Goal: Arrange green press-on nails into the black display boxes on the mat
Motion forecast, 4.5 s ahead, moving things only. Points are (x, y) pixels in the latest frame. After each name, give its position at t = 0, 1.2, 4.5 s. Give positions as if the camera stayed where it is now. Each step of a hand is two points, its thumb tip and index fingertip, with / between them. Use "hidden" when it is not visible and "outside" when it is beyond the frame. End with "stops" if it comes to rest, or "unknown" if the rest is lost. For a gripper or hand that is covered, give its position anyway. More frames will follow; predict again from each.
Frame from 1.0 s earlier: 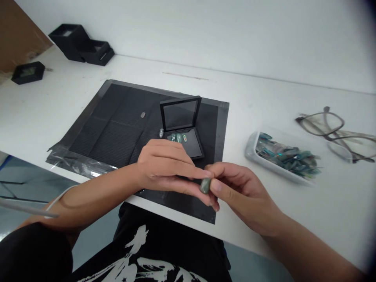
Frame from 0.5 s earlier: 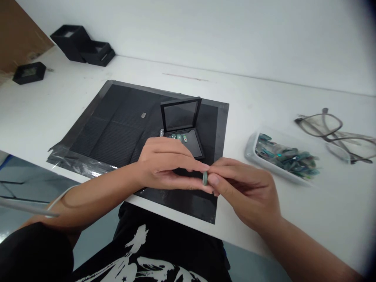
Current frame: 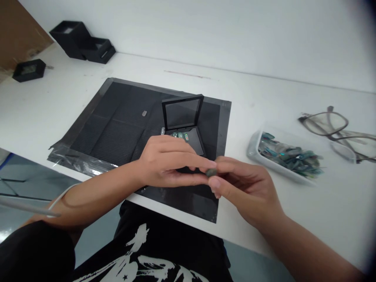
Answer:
green press-on nail: (211, 172) (214, 139) hidden
left hand: (214, 182)/(214, 165) (199, 189)/(210, 170) (204, 189)/(210, 160)
right hand: (208, 178)/(204, 177) (210, 144)/(206, 139) unknown

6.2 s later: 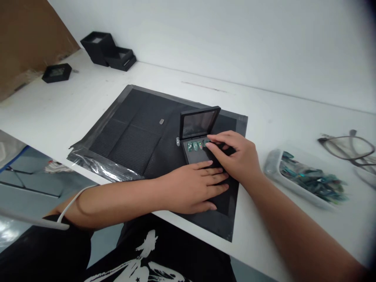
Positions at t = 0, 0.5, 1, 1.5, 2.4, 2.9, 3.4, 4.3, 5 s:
silvery oval press-on nail: (177, 141) (177, 141) (177, 141) (178, 142) (179, 143) (157, 110) hidden hidden hidden
left hand: (217, 207)/(228, 186) (216, 207)/(228, 186) (218, 202)/(229, 188) (194, 119)/(184, 129) (179, 144)/(176, 140) (153, 112)/(154, 113) (156, 117)/(149, 115) (168, 109)/(163, 110) (177, 108)/(172, 117)
right hand: (210, 143)/(205, 138) (206, 143)/(203, 141) (211, 145)/(205, 135) (213, 147)/(208, 144) (215, 148)/(210, 142) (215, 148)/(209, 143) stops

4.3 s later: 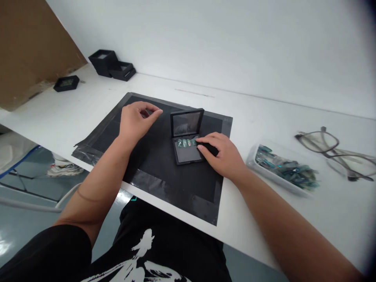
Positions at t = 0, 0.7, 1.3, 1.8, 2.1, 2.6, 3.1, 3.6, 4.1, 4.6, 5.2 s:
left hand: (160, 111)/(157, 112) (166, 109)/(163, 117) (157, 113)/(149, 126) (166, 111)/(158, 127) (165, 108)/(161, 125) (168, 110)/(163, 126) (160, 103)/(159, 126) (185, 143)/(183, 141) (186, 146)/(186, 143) (187, 148)/(186, 140) (189, 153)/(189, 145)
right hand: (199, 145)/(195, 142) (200, 145)/(196, 141) (196, 149)/(191, 142) (193, 157)/(192, 140) (195, 156)/(192, 141) (195, 155)/(190, 142) (197, 154)/(190, 143) (199, 150)/(192, 140) stops

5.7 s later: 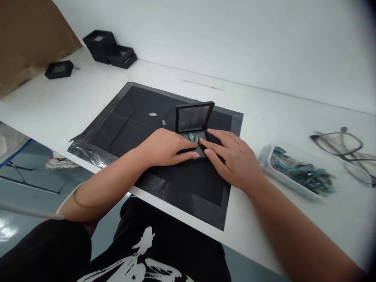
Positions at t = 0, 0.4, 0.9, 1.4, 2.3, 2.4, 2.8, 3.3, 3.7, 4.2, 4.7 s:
clear plastic tub of press-on nails: (298, 171) (298, 171) (298, 171) (298, 171) (268, 186) (266, 187) (263, 188) (263, 188) (264, 188) stops
left hand: (197, 155)/(196, 147) (196, 151)/(194, 145) (196, 133)/(174, 144) (195, 150)/(186, 159) (257, 201)/(235, 181) (256, 201)/(233, 182) (253, 195)/(232, 183) (247, 187)/(231, 182) (247, 184)/(231, 179) (250, 187)/(233, 180) (251, 188)/(231, 181)
right hand: (207, 150)/(201, 139) (206, 151)/(200, 137) (206, 151)/(202, 128) outside (307, 164)/(298, 162) (316, 165)/(308, 160) (293, 183)/(282, 174) (255, 179)/(242, 175) (268, 185)/(255, 192) (256, 188)/(252, 194) (275, 188)/(268, 188)

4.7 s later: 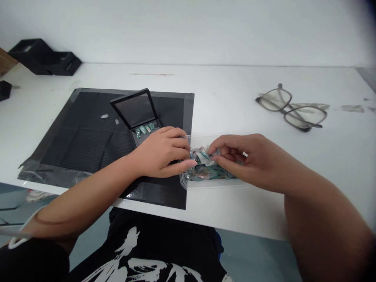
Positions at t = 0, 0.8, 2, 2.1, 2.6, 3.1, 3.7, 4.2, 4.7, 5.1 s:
green press-on nail: hidden hidden (219, 155) (225, 152) (237, 166) (207, 192) (171, 207) (186, 201) (182, 171) (173, 170)
clear plastic tub of press-on nails: (213, 161) (212, 160) (213, 160) (214, 160) (199, 117) stops
left hand: (194, 164)/(185, 162) (196, 163)/(191, 158) (194, 158)/(191, 156) (194, 158)/(194, 154) (201, 173)/(208, 164) (213, 198)/(210, 186) (178, 204)/(175, 208) (201, 198)/(197, 194) (199, 177)/(191, 175) (193, 177)/(190, 177)
right hand: (217, 157)/(212, 159) (228, 145)/(220, 141) (216, 159)/(219, 162) (220, 157)/(220, 159) (231, 171)/(242, 169) (214, 199)/(215, 196) (221, 149)/(219, 134) (222, 130)/(228, 112) (206, 159)/(193, 158) (190, 177)/(180, 160)

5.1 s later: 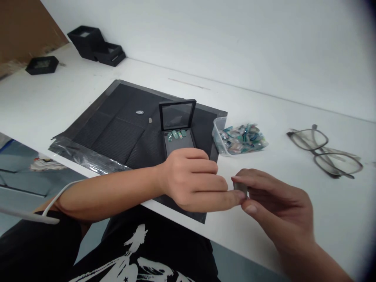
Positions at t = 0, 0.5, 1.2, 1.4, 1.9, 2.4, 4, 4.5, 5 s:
green press-on nail: (241, 189) (238, 194) (241, 198) (241, 198) (242, 200) (217, 154) (181, 129) stops
open black display box: (177, 129) (177, 129) (177, 129) (177, 129) (177, 129) (177, 129) (178, 130) (171, 124) (174, 119)
clear plastic tub of press-on nails: (240, 137) (240, 137) (240, 137) (240, 137) (240, 137) (240, 137) hidden (239, 137) (246, 163)
left hand: (243, 197)/(237, 196) (248, 208)/(232, 194) (243, 217)/(232, 196) (244, 213)/(233, 197) (244, 242)/(220, 206) (146, 135)/(160, 126) (169, 125)/(173, 101) (153, 96)/(161, 86) (168, 180)/(181, 165)
right hand: (237, 197)/(237, 179) (239, 214)/(230, 183) (244, 212)/(234, 182) (243, 209)/(234, 194) (239, 205)/(234, 189) (225, 160)/(219, 149) (203, 134)/(208, 133) (253, 136)/(254, 131) (250, 154)/(248, 155)

